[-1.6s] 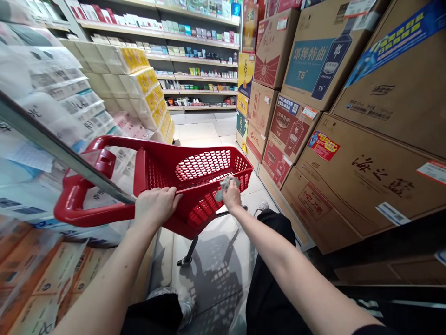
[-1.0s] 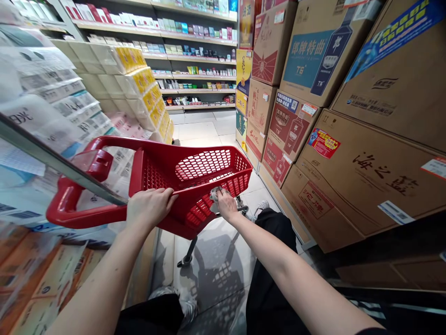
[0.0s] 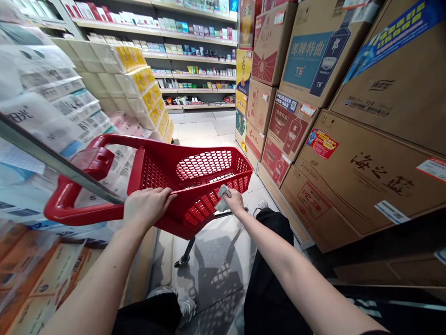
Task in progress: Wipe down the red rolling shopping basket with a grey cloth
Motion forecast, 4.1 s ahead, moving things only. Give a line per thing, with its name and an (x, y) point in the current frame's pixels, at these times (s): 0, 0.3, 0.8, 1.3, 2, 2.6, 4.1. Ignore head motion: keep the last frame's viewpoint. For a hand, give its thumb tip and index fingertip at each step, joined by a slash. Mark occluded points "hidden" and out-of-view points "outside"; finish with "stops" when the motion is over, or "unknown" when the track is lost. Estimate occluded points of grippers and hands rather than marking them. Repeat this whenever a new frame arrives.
grey cloth: (223, 196) (230, 193) (229, 197) (234, 199) (240, 187) (246, 186) hidden
right hand: (224, 195)/(222, 195) (234, 193)/(233, 190) (231, 195)/(230, 192) (236, 197)/(235, 194) (242, 187)/(242, 182) (248, 186)/(247, 185) unknown

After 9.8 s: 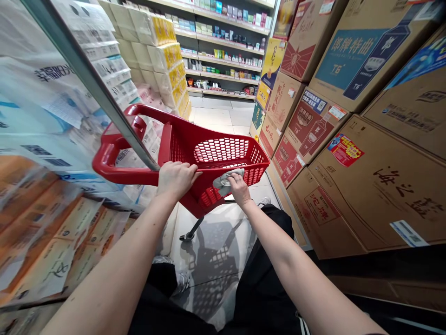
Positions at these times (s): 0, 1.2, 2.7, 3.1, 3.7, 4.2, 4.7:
grey cloth: (226, 181) (256, 172) (209, 178) (240, 174) (224, 175) (203, 195) (232, 183)
right hand: (232, 182)/(227, 178) (257, 168)/(254, 161) (212, 172)/(208, 165) (240, 170)/(236, 164) (228, 177)/(225, 169) (207, 195)/(205, 192) (234, 180)/(232, 176)

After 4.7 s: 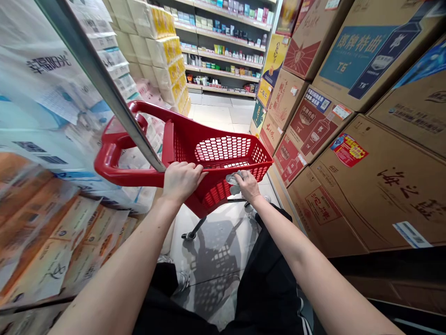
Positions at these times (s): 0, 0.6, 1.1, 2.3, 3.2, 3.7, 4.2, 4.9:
red rolling shopping basket: (205, 167) (206, 167) (204, 166) (203, 165) (211, 160) (209, 161) stops
grey cloth: (233, 182) (246, 173) (207, 176) (211, 175) (207, 172) (212, 174) (199, 176) (239, 166)
left hand: (206, 173)/(197, 175) (206, 174)/(198, 176) (199, 173)/(191, 175) (163, 167)/(148, 165) (183, 166)/(170, 162) (186, 164)/(170, 169) (178, 165)/(165, 168) (191, 163)/(178, 167)
right hand: (236, 179)/(233, 176) (252, 169)/(251, 164) (211, 175)/(204, 164) (214, 167)/(217, 162) (211, 168)/(208, 160) (216, 168)/(215, 161) (199, 169)/(191, 163) (237, 164)/(233, 159)

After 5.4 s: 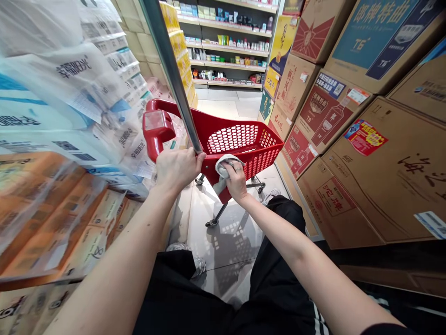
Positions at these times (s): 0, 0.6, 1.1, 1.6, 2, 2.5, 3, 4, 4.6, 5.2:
grey cloth: (223, 171) (243, 161) (219, 173) (225, 183) (222, 191) (210, 187) (224, 185) (221, 192) (222, 182) (250, 156)
right hand: (226, 170)/(220, 163) (243, 165)/(238, 159) (216, 172)/(222, 163) (224, 181)/(227, 178) (223, 190)/(221, 184) (218, 177)/(214, 173) (223, 178)/(224, 171) (224, 195)/(220, 195) (224, 182)/(219, 178) (251, 151)/(249, 145)

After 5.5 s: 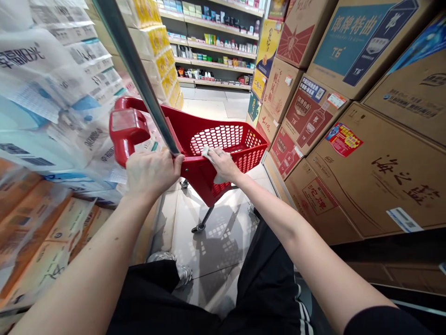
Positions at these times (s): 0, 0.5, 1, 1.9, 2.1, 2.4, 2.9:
grey cloth: (212, 162) (206, 167) (207, 164) (217, 170) (234, 165) (212, 162) (220, 168)
left hand: (182, 162)/(173, 162) (180, 161)/(167, 162) (185, 158)/(170, 162) (185, 161)/(170, 164) (187, 162)/(173, 165) (189, 162)/(176, 165) (194, 162)/(179, 165)
right hand: (213, 160)/(206, 154) (210, 162)/(203, 157) (208, 159)/(203, 153) (214, 155)/(208, 154) (231, 153)/(226, 153) (210, 156)/(207, 158) (212, 152)/(210, 154)

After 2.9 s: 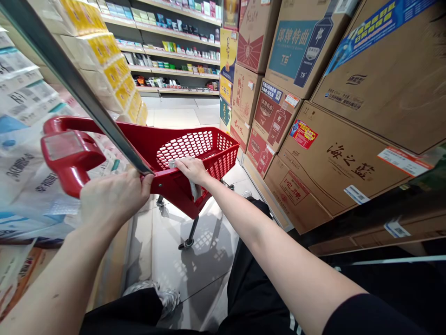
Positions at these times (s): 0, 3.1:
red rolling shopping basket: (167, 166) (152, 165)
right hand: (175, 163)/(175, 166) (182, 147)/(178, 148)

